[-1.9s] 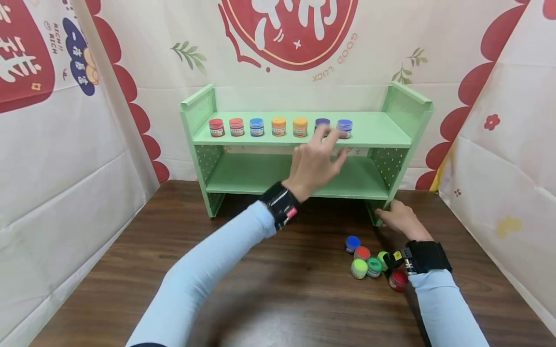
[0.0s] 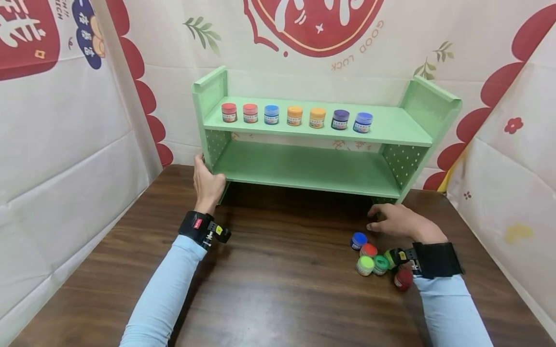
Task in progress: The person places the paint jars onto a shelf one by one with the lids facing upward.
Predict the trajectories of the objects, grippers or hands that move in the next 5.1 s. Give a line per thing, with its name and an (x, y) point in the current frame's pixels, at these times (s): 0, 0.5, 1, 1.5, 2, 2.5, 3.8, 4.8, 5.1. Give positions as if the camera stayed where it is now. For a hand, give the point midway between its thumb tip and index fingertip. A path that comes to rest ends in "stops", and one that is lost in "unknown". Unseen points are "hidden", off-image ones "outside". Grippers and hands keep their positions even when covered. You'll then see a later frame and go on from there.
dark blue paint jar: (359, 241) (357, 241) (356, 240) (353, 238) (351, 234) (352, 232) (354, 203) (373, 184) (378, 183)
left hand: (222, 163) (225, 174) (225, 184) stops
right hand: (377, 223) (365, 231) (361, 237) (360, 237) (356, 230) (356, 230) (361, 201) (379, 182) (384, 181)

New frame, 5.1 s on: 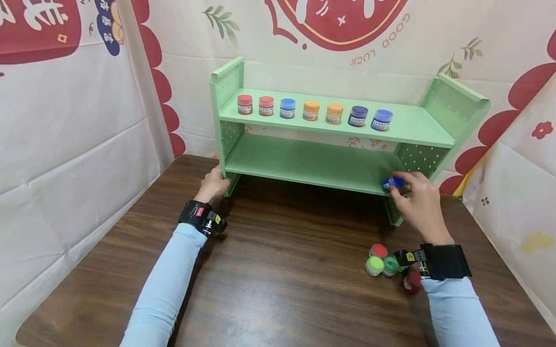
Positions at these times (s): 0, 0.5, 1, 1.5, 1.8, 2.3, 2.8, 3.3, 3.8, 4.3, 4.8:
right hand: (399, 182) (404, 178) (402, 178) (407, 174) (408, 192) (382, 231) (383, 243) (381, 247) (382, 249) (381, 245) (379, 245)

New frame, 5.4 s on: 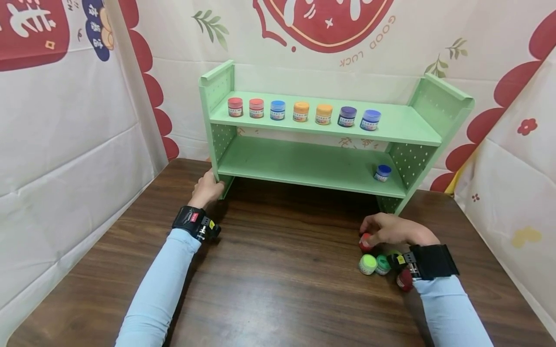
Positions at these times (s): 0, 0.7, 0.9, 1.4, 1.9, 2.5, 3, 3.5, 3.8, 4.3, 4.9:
bright red paint jar: (366, 242) (365, 239) (365, 238) (363, 237) (359, 236) (360, 236) (363, 234) (364, 234) (365, 234) (365, 228) (377, 190)
right hand: (371, 240) (370, 235) (370, 235) (368, 235) (361, 235) (366, 234) (369, 233) (371, 233) (372, 233) (373, 225) (386, 188)

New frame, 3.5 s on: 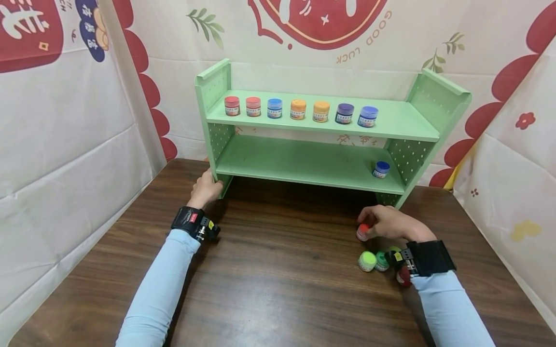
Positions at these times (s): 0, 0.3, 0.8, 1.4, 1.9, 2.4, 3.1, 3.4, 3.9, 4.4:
bright red paint jar: (363, 231) (364, 232) (364, 226) (376, 187) (364, 162) (360, 165) stops
right hand: (370, 230) (371, 231) (372, 222) (384, 185) (372, 160) (365, 162) (370, 196) (369, 236) (366, 259) (365, 259)

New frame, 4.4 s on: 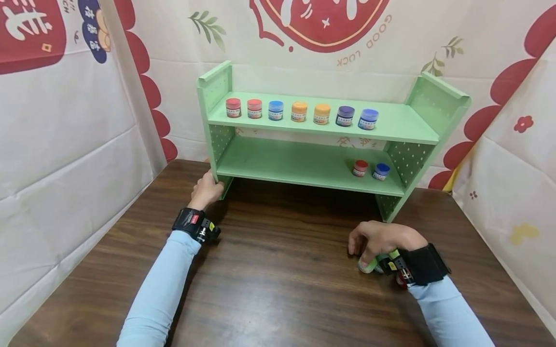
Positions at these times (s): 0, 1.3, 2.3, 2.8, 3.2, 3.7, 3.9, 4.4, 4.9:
lime green paint jar: (367, 263) (358, 242) (359, 237) (360, 237) (358, 235) (350, 223) (347, 206) (336, 173) (333, 169)
right hand: (366, 261) (362, 243) (365, 238) (364, 236) (364, 231) (359, 219) (356, 203) (345, 172) (342, 164)

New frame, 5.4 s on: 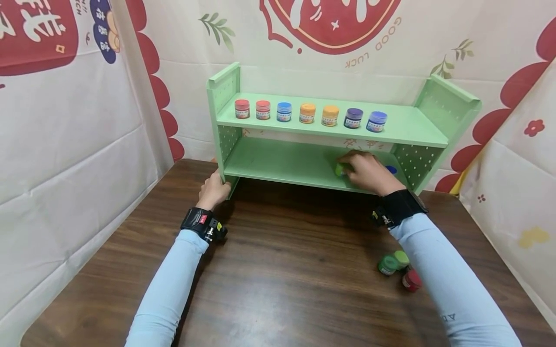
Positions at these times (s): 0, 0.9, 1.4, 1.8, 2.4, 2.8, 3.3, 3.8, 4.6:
emerald green paint jar: (387, 265) (387, 265) (387, 265) (389, 265) (380, 257) (380, 257) (373, 253) (370, 252) (368, 250)
right hand: (349, 165) (378, 225) (387, 251) (388, 252) (384, 247) (383, 248) (377, 246) stops

